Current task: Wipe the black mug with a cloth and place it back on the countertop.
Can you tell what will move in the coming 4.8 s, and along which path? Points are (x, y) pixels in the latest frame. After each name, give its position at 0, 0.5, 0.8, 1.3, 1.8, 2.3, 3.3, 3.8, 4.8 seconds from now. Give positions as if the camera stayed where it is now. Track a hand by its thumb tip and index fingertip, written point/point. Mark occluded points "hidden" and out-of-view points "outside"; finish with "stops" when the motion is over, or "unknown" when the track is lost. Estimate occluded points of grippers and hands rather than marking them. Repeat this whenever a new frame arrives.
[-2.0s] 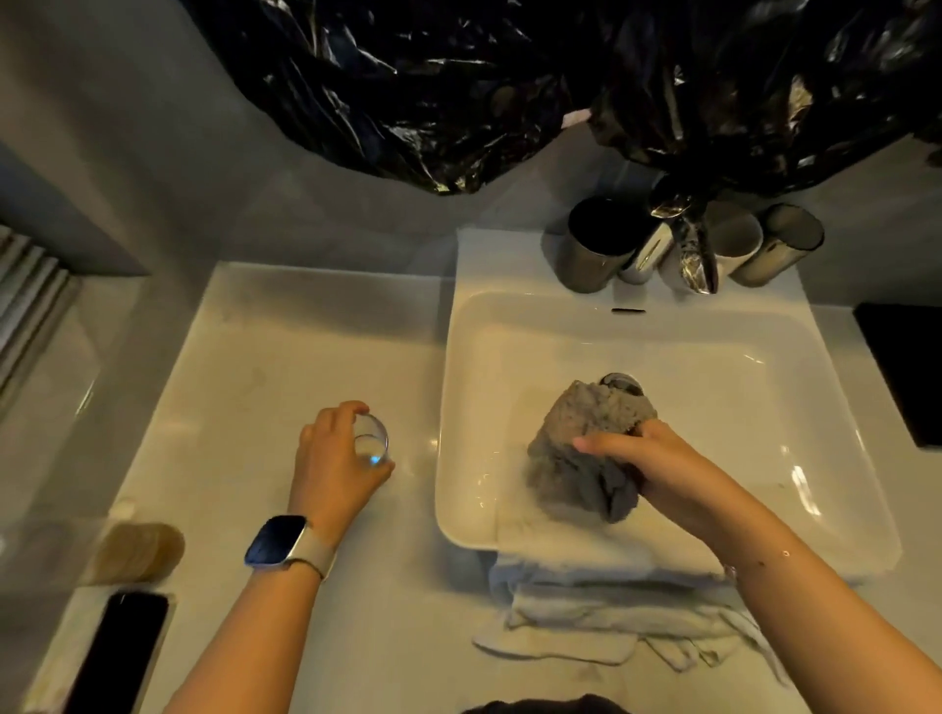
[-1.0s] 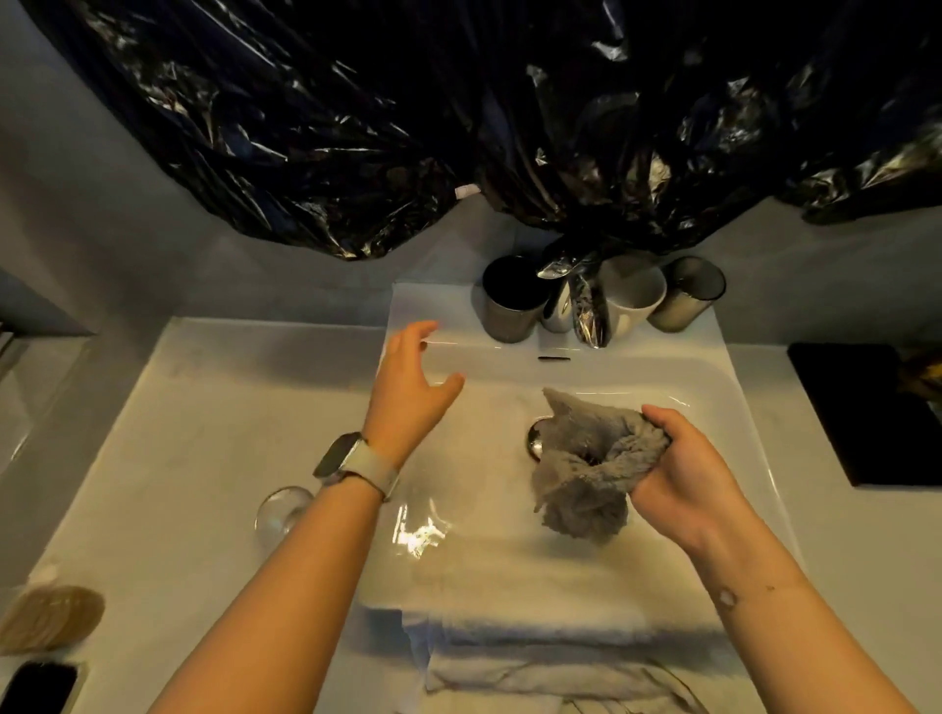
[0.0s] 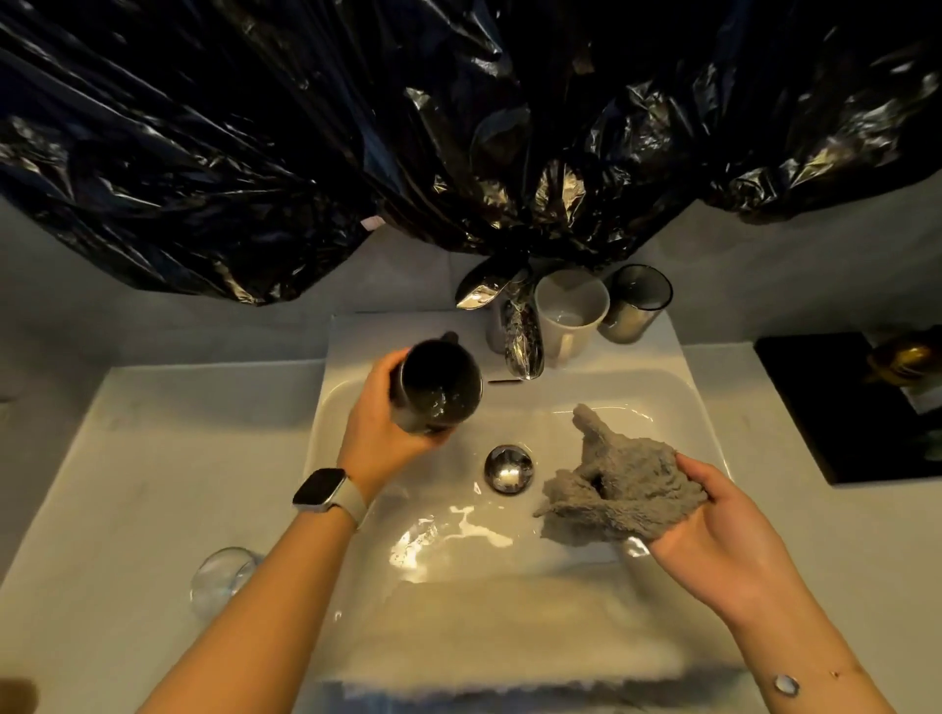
gray cloth: (621, 480) (668, 519) (665, 525) (573, 498) (594, 509) (620, 546) (634, 612) (692, 635) outside
black mug: (436, 386) (479, 487) (482, 495) (523, 561) (518, 530) (551, 557) (567, 588) (619, 650) (679, 671)
left hand: (458, 427)/(420, 352) (450, 515)/(481, 439) (466, 537)/(475, 459) (532, 519)/(521, 509) (499, 474)/(519, 491) (547, 493)/(570, 516) (560, 503)/(588, 549) (618, 605)/(588, 550) (633, 577)/(633, 582)
right hand: (678, 464)/(615, 438) (720, 486)/(671, 467) (722, 489)/(665, 470) (594, 527)/(543, 505) (656, 473)/(577, 469) (599, 556)/(592, 484) (585, 685)/(578, 640) (629, 695)/(587, 626) outside/(620, 658)

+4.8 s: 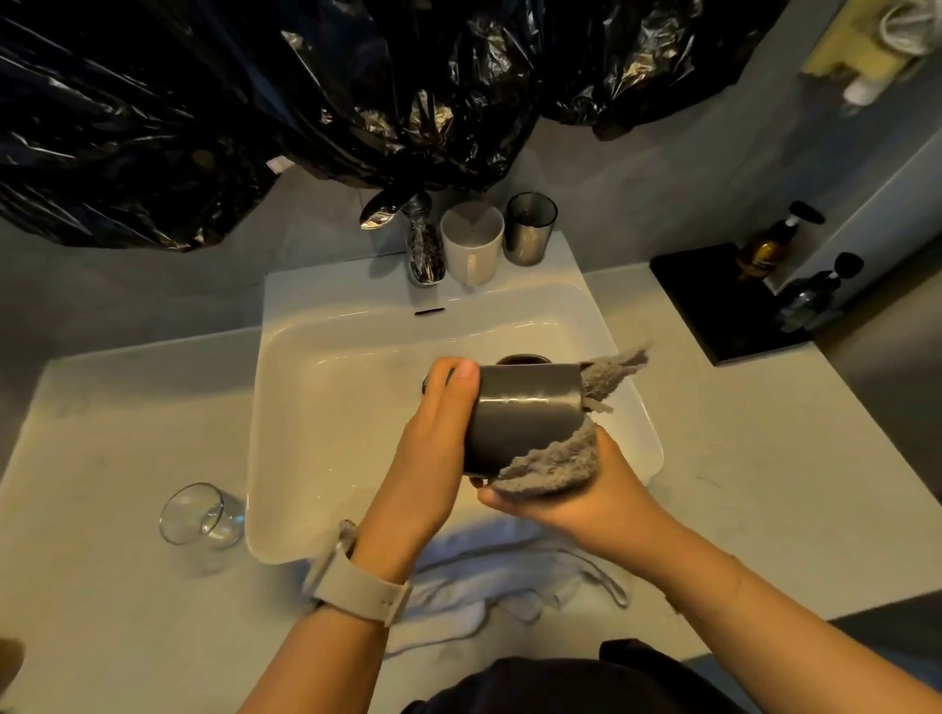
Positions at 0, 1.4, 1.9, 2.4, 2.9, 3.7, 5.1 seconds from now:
gray cloth: (562, 456) (578, 476) (571, 470) (591, 424) (641, 433) (574, 437) (538, 427)
black mug: (523, 417) (547, 439) (520, 445) (518, 435) (522, 452) (502, 492) (469, 404)
left hand: (482, 355)/(500, 382) (500, 385)/(518, 407) (469, 387)/(495, 415) (457, 396)/(487, 410) (470, 405)/(504, 425) (483, 404)/(493, 443) (485, 398)/(468, 369)
right hand: (486, 497)/(489, 427) (509, 521)/(521, 467) (499, 501)/(506, 462) (550, 418)/(544, 421) (595, 437)/(590, 431) (559, 440)/(537, 436) (527, 380)/(503, 395)

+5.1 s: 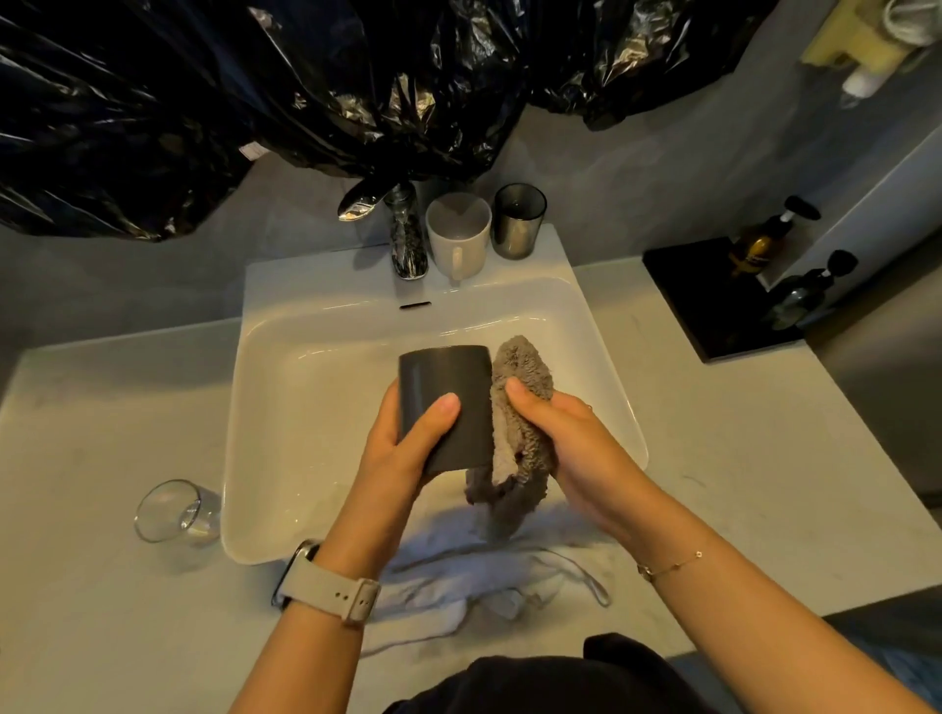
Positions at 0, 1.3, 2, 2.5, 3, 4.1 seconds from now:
gray cloth: (517, 430) (499, 431) (501, 359) (508, 393) (554, 423) (542, 392)
black mug: (446, 406) (411, 375) (451, 403) (459, 427) (503, 419) (469, 425)
left hand: (461, 401)/(447, 369) (394, 363)/(393, 363) (473, 376)/(432, 358) (467, 376)/(450, 373) (540, 423)/(489, 334) (459, 370)/(489, 380)
right hand: (505, 382)/(482, 396) (490, 427)/(485, 419) (508, 327)/(465, 338) (488, 391)/(479, 366) (536, 360)/(503, 371) (503, 423)/(517, 371)

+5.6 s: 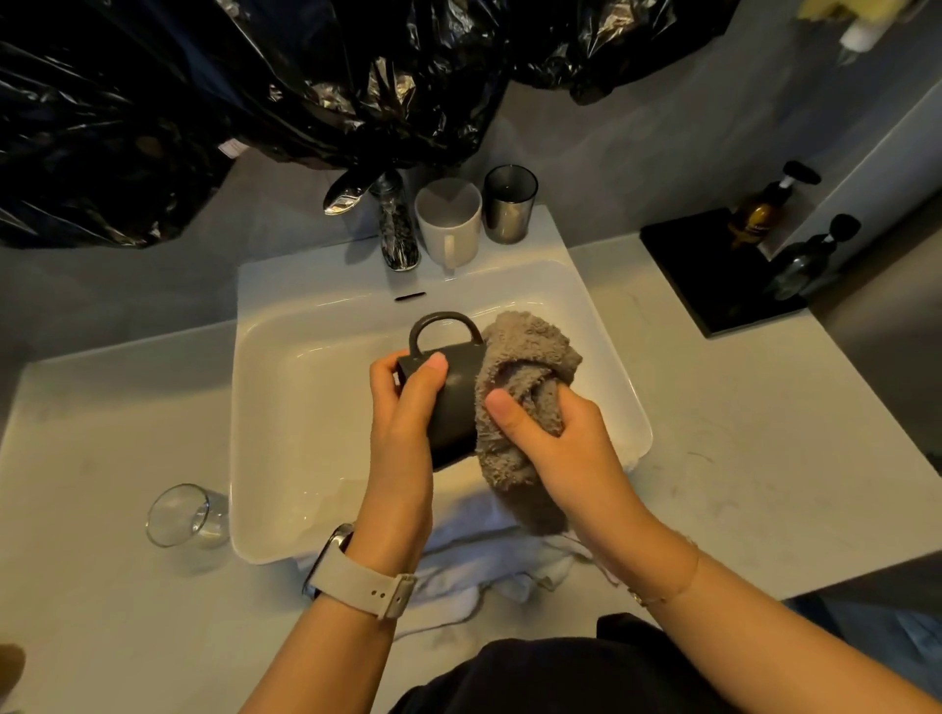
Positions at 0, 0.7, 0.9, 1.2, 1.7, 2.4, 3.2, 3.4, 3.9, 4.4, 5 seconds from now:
gray cloth: (523, 395) (577, 396) (552, 387) (502, 358) (524, 355) (488, 347) (479, 350) (464, 345) (504, 331) (496, 348) (507, 379)
black mug: (449, 400) (436, 403) (436, 397) (424, 391) (461, 373) (466, 418) (433, 396) (436, 410) (474, 403) (488, 421) (457, 443)
left hand: (441, 359)/(438, 362) (397, 367)/(436, 375) (402, 360)/(457, 369) (388, 355)/(430, 357) (469, 372)/(443, 371) (442, 375)/(458, 382) (422, 367)/(411, 372) (429, 381)/(421, 378) (444, 369)/(456, 379) (466, 382)/(454, 362) (415, 383)/(444, 401)
right hand: (494, 400)/(490, 388) (557, 391)/(552, 386) (566, 372)/(515, 395) (507, 320)/(494, 374) (520, 343)/(500, 330) (476, 373)/(491, 406) (460, 378)/(450, 378) (448, 387)/(444, 367) (491, 344)/(484, 352) (491, 357)/(489, 389) (497, 380)/(487, 408)

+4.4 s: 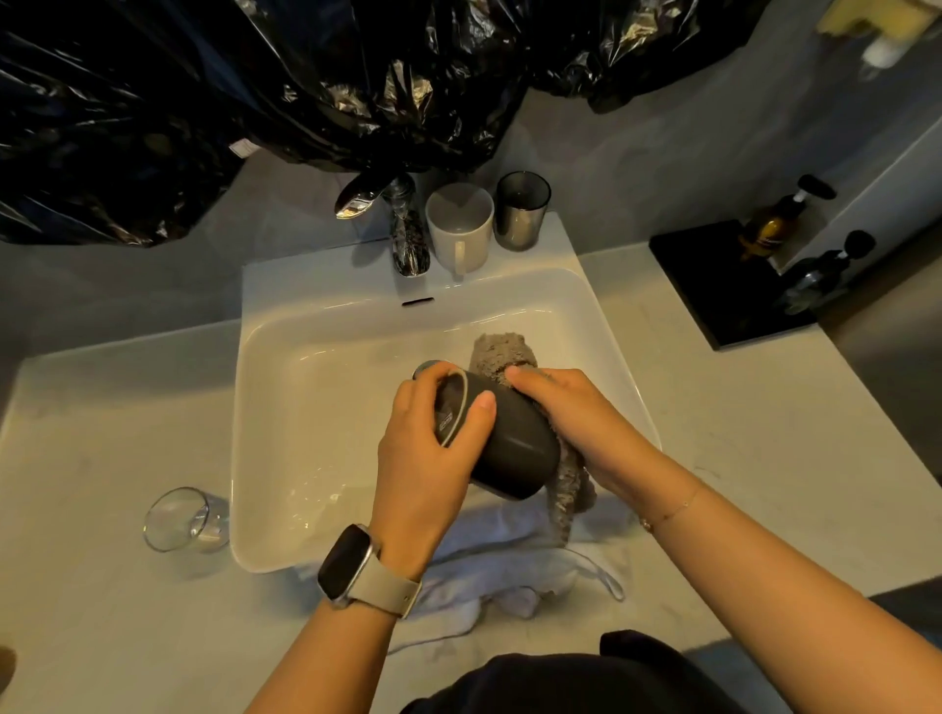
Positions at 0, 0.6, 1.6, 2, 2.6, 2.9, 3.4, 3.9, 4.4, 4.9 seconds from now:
gray cloth: (509, 361) (520, 393) (515, 497) (495, 472) (483, 464) (491, 479) (525, 450) (525, 481) (507, 485) (516, 468)
black mug: (500, 436) (466, 456) (445, 440) (454, 442) (464, 415) (466, 419) (504, 392) (501, 411) (477, 429) (479, 419)
left hand: (480, 397)/(465, 373) (424, 394)/(453, 412) (410, 395)/(455, 418) (442, 407)/(482, 436) (408, 382)/(467, 398) (415, 381)/(472, 397) (423, 361)/(488, 386) (491, 424)/(471, 369) (440, 379)/(462, 383) (418, 382)/(456, 356)
right hand: (504, 370)/(501, 403) (510, 394)/(499, 422) (463, 443)/(434, 436) (481, 528)/(475, 471) (451, 414)/(435, 425) (465, 481)/(445, 432) (501, 456)/(497, 417) (508, 447)/(490, 434) (472, 500)/(455, 447) (485, 433)/(476, 423)

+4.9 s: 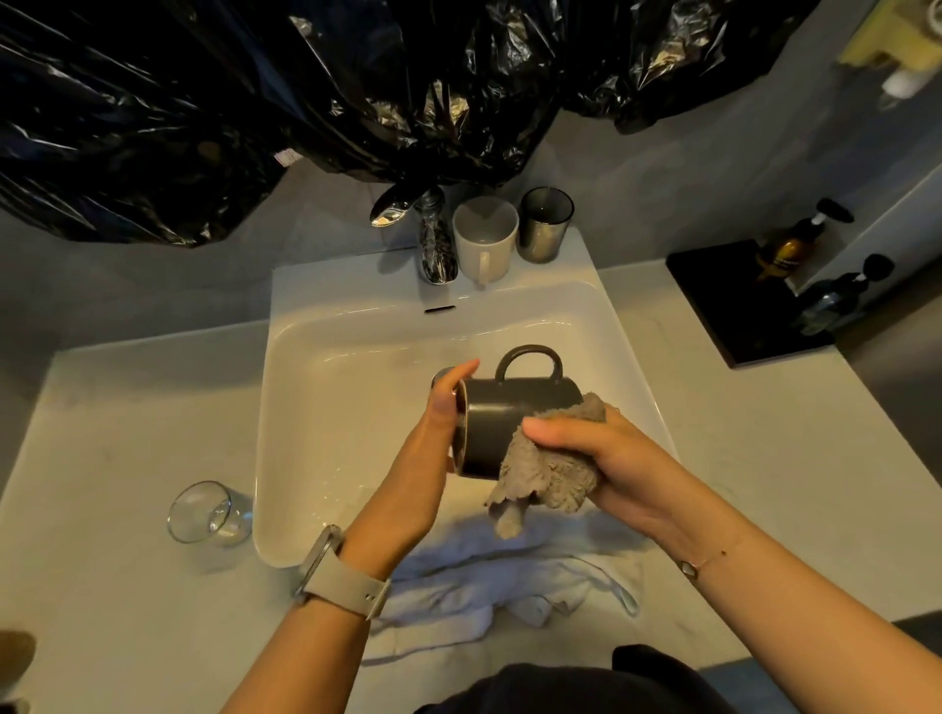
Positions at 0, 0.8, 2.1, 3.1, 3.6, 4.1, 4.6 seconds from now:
gray cloth: (545, 468) (527, 491) (514, 383) (485, 424) (527, 420) (515, 428) (512, 424)
black mug: (509, 420) (503, 447) (449, 410) (446, 424) (474, 444) (476, 480) (492, 482)
left hand: (455, 381)/(486, 359) (486, 431)/(486, 441) (417, 391)/(437, 387) (430, 395)/(446, 415) (445, 413)/(458, 436) (455, 417)/(462, 445) (488, 439)/(492, 438)
right hand: (515, 434)/(507, 424) (507, 465)/(495, 453) (504, 384)/(491, 369) (448, 463)/(443, 449) (496, 460)/(488, 442) (497, 394)/(489, 403) (478, 419)/(477, 403)

